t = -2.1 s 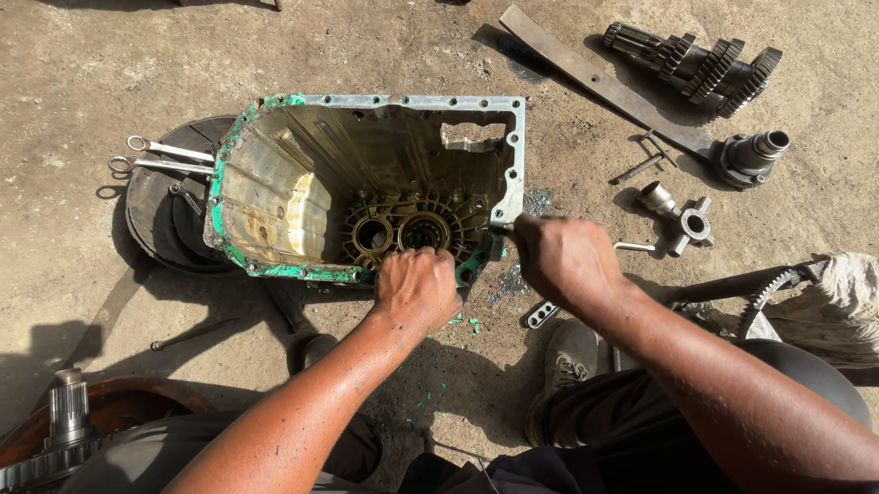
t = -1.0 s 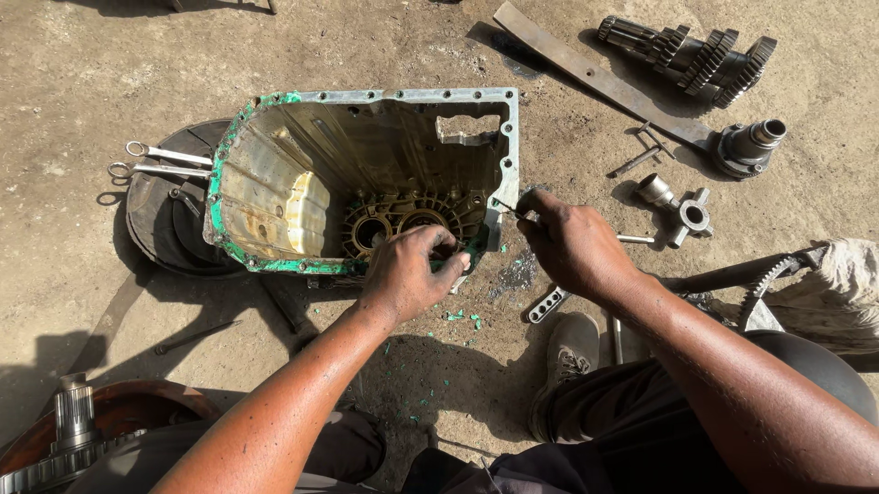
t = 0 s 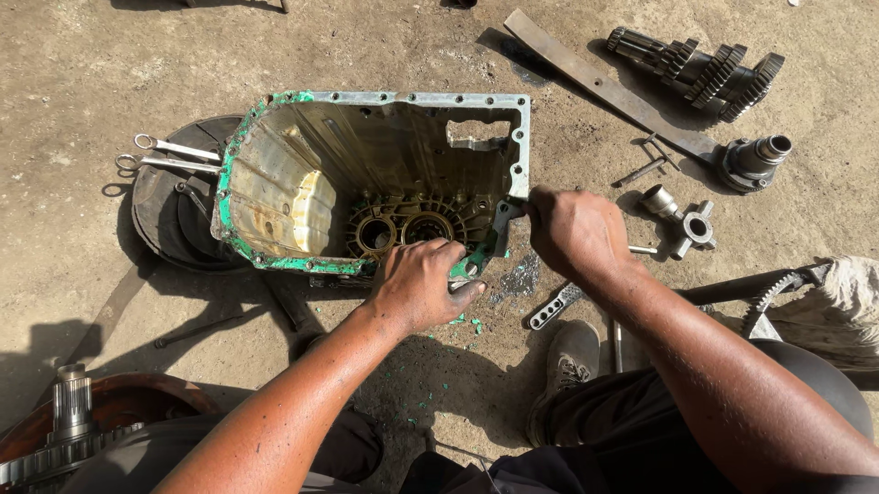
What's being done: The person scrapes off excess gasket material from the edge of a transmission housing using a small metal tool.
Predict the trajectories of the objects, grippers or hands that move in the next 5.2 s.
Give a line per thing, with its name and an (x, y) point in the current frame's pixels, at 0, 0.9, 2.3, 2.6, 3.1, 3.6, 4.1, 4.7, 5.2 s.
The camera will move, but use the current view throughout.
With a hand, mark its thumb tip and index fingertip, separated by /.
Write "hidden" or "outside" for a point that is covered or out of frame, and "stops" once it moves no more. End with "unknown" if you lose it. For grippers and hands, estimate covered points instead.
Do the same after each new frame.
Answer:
small metal scraper: (522, 203) (524, 195) (489, 255) (490, 252) (513, 212) (505, 228) (502, 235) (508, 221) (503, 227)
left hand: (479, 288)/(459, 253) (475, 287)/(457, 250) (464, 273)/(450, 222) (458, 280)/(455, 214) (463, 254)/(458, 248) (455, 276)/(456, 267) (467, 273)/(457, 243) (465, 272)/(456, 249) (464, 272)/(452, 252)
right hand: (531, 203)/(540, 211) (532, 209)/(544, 222) (504, 242)/(505, 243) (499, 247)/(504, 250) (517, 224)/(519, 216) (509, 228)/(518, 232) (506, 234)/(519, 237) (506, 235)/(517, 241) (509, 233)/(508, 238)

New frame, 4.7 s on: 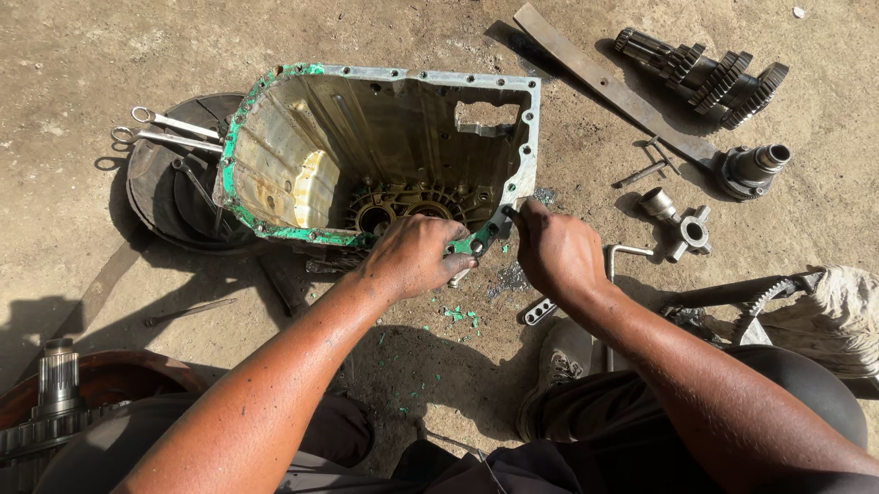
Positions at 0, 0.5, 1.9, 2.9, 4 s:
small metal scraper: (512, 214) (507, 220) (497, 224) (489, 248) (524, 188)
left hand: (466, 262)/(458, 240) (466, 262)/(454, 242) (461, 257)/(458, 192) (465, 254)/(461, 193) (468, 260)/(461, 198)
right hand: (510, 228)/(520, 234) (513, 226)/(510, 231) (521, 225)/(521, 226) (521, 237)/(515, 231) (533, 203)/(543, 205)

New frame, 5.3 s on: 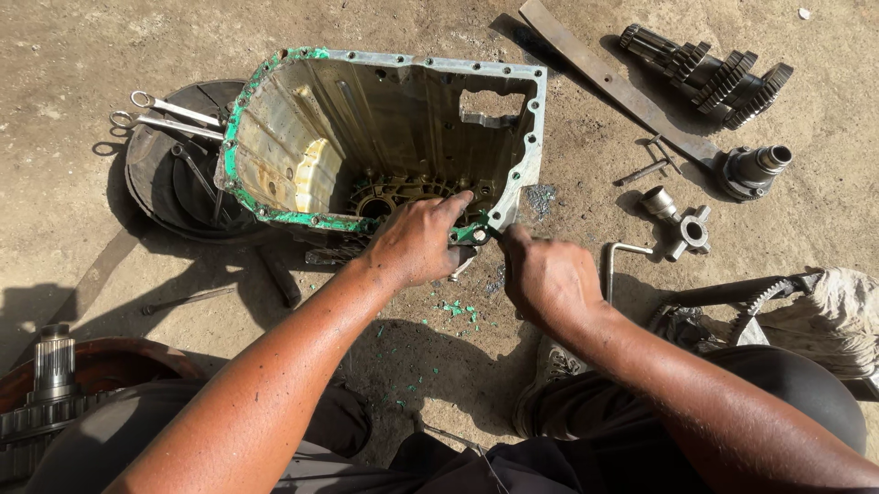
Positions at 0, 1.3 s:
left hand: (456, 254)/(463, 191) (461, 265)/(465, 167)

